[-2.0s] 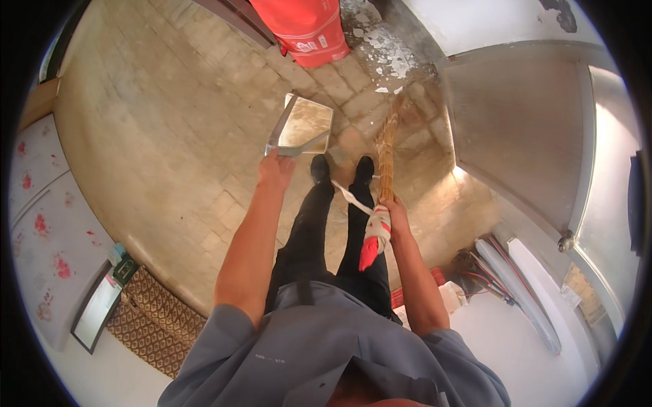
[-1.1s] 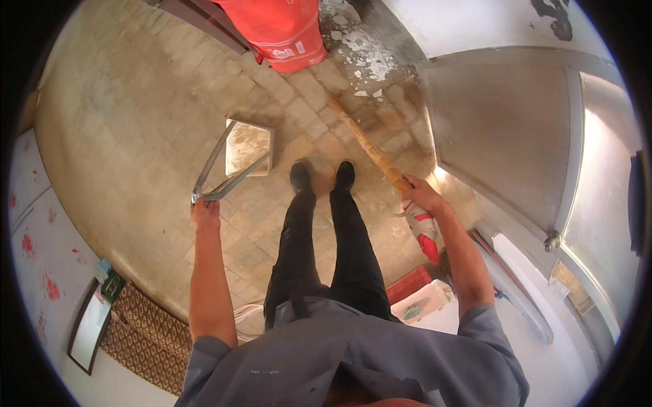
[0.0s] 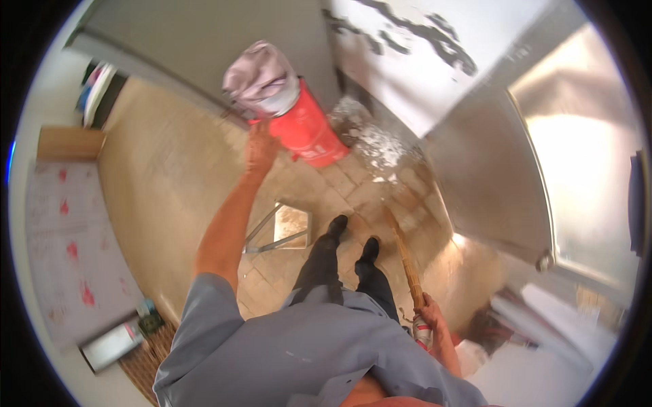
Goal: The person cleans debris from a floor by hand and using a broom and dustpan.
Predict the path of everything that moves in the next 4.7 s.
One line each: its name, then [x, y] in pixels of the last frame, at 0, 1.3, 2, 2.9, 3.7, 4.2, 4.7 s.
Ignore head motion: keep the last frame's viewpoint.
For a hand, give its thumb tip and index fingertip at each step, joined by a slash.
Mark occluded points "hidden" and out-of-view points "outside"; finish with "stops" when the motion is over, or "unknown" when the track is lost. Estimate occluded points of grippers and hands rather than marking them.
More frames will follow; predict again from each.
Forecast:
straw broom with cloth-wrapped handle: [410, 267] [373, 318] [359, 339] [343, 353] [324, 350] [339, 351] [329, 365]
long red bag with pink fabric sticking out: [290, 117] [280, 139] [290, 147] [306, 155] [313, 159] [410, 278] [455, 373]
left hand: [276, 138]/[267, 117] [265, 156]/[260, 151] [288, 171]/[283, 173] [306, 155]/[301, 139] [307, 158]/[306, 147] [400, 279]/[392, 274] [443, 379]/[441, 373]
right hand: [415, 307]/[421, 291] [359, 380]/[359, 378] [336, 364]/[344, 362] [318, 363]/[331, 362] [302, 359]/[307, 359] [301, 367]/[313, 367] [299, 364]/[302, 367]

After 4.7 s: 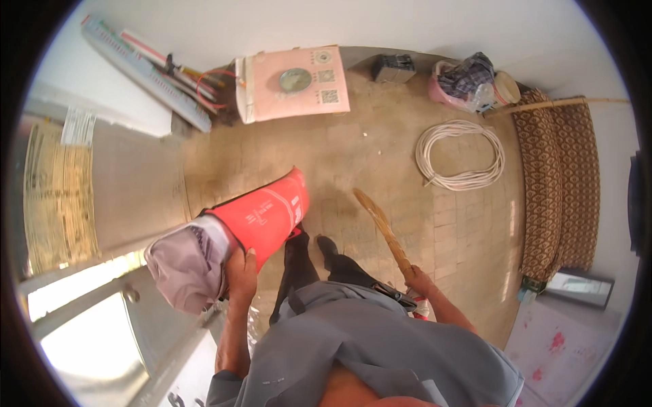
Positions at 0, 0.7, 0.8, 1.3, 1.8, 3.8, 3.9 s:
straw broom with cloth-wrapped handle: [392, 242] [387, 251] [391, 246] [419, 209] [403, 205] [449, 199] [448, 201]
long red bag with pink fabric sticking out: [236, 229] [354, 98] [372, 89] [406, 48] [403, 24] [443, 115] [443, 115]
left hand: [251, 249]/[252, 251] [344, 126]/[336, 129] [363, 115]/[354, 117] [396, 71]/[388, 72] [395, 41]/[390, 42] [433, 186]/[428, 185] [433, 188]/[427, 188]
right hand: [406, 283]/[412, 265] [370, 300]/[385, 283] [377, 295]/[391, 280] [403, 250]/[414, 247] [381, 241]/[391, 244] [427, 185]/[423, 194] [427, 187]/[422, 195]

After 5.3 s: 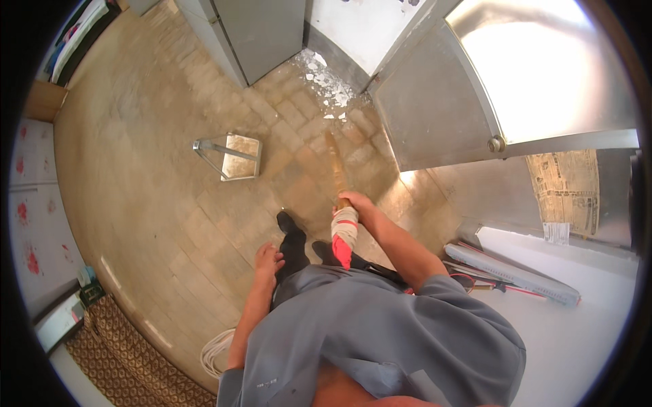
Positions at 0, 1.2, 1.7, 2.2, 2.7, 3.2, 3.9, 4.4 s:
straw broom with cloth-wrapped handle: [339, 181] [372, 118] [372, 121] [365, 115] [367, 106] [365, 98] [355, 82] [341, 65]
left hand: [275, 245]/[274, 241] [279, 170]/[272, 163] [280, 170]/[275, 161] [284, 169]/[278, 159] [283, 159]/[276, 151] [291, 163]/[283, 156] stops
right hand: [341, 193]/[337, 197] [377, 124]/[376, 127] [373, 129]/[379, 132] [365, 125]/[373, 124] [368, 114]/[375, 113] [368, 107]/[373, 104] [361, 92]/[365, 91] [346, 72]/[351, 75]

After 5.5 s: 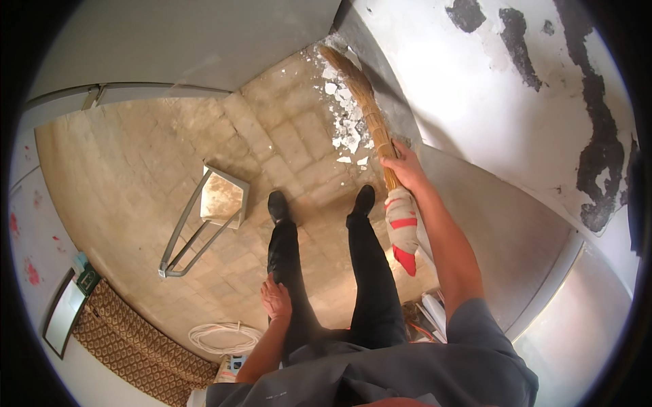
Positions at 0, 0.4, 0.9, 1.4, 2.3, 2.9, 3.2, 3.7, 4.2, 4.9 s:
straw broom with cloth-wrapped handle: [378, 130] [372, 99] [375, 78] [378, 78] [378, 98] [377, 108] [372, 118] [377, 113] [363, 109] [365, 107]
right hand: [382, 159]/[392, 140] [388, 125]/[386, 97] [395, 100]/[392, 77] [394, 103]/[395, 82] [391, 120]/[394, 99] [384, 138]/[391, 117] [380, 149]/[388, 129] [373, 142]/[382, 128] [365, 129]/[371, 120] [362, 127]/[365, 125]

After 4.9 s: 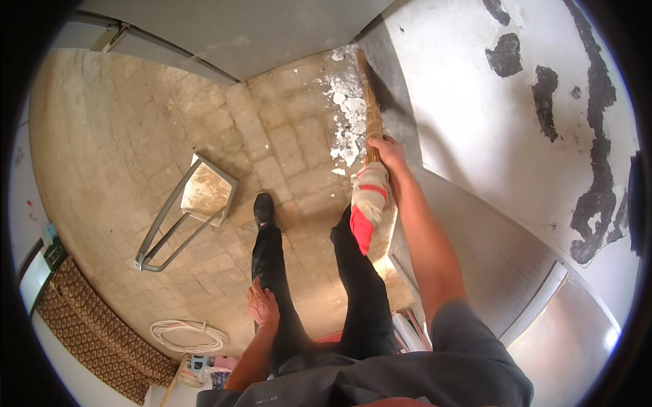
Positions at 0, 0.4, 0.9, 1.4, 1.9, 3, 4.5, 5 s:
straw broom with cloth-wrapped handle: [373, 122] [370, 118] [364, 126] [364, 121] [371, 113] [364, 126] [356, 144] [364, 155]
right hand: [367, 142]/[369, 140] [361, 141]/[367, 136] [363, 151]/[373, 140] [366, 134]/[368, 131] [374, 117]/[371, 124] [364, 151]/[372, 141] [361, 183]/[371, 154] [381, 188]/[384, 159]

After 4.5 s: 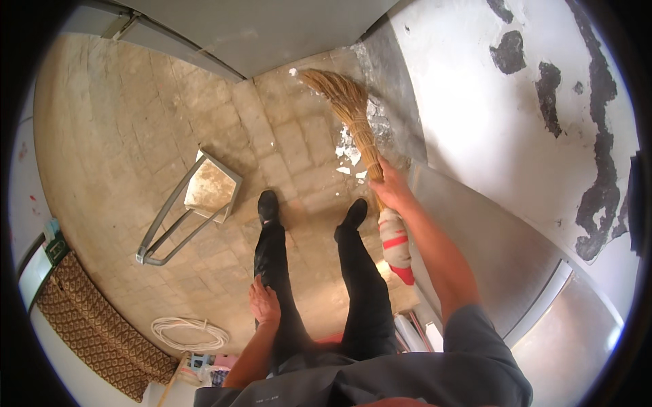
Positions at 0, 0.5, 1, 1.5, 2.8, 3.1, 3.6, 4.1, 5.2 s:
straw broom with cloth-wrapped handle: [365, 140] [372, 152] [390, 163] [395, 172] [400, 186] [393, 192] [393, 192] [394, 195] [407, 185]
left hand: [267, 289]/[258, 276] [268, 288]/[259, 275] [268, 291]/[259, 277] [260, 293]/[252, 281] [243, 311]/[236, 300] [245, 311]/[238, 298] stops
right hand: [369, 180]/[379, 152] [389, 186]/[393, 157] [399, 190]/[407, 167] [400, 200]/[407, 185] [401, 217]/[403, 204] [388, 218]/[390, 206] [394, 218]/[392, 210] [399, 219]/[399, 208] [403, 209]/[401, 201]

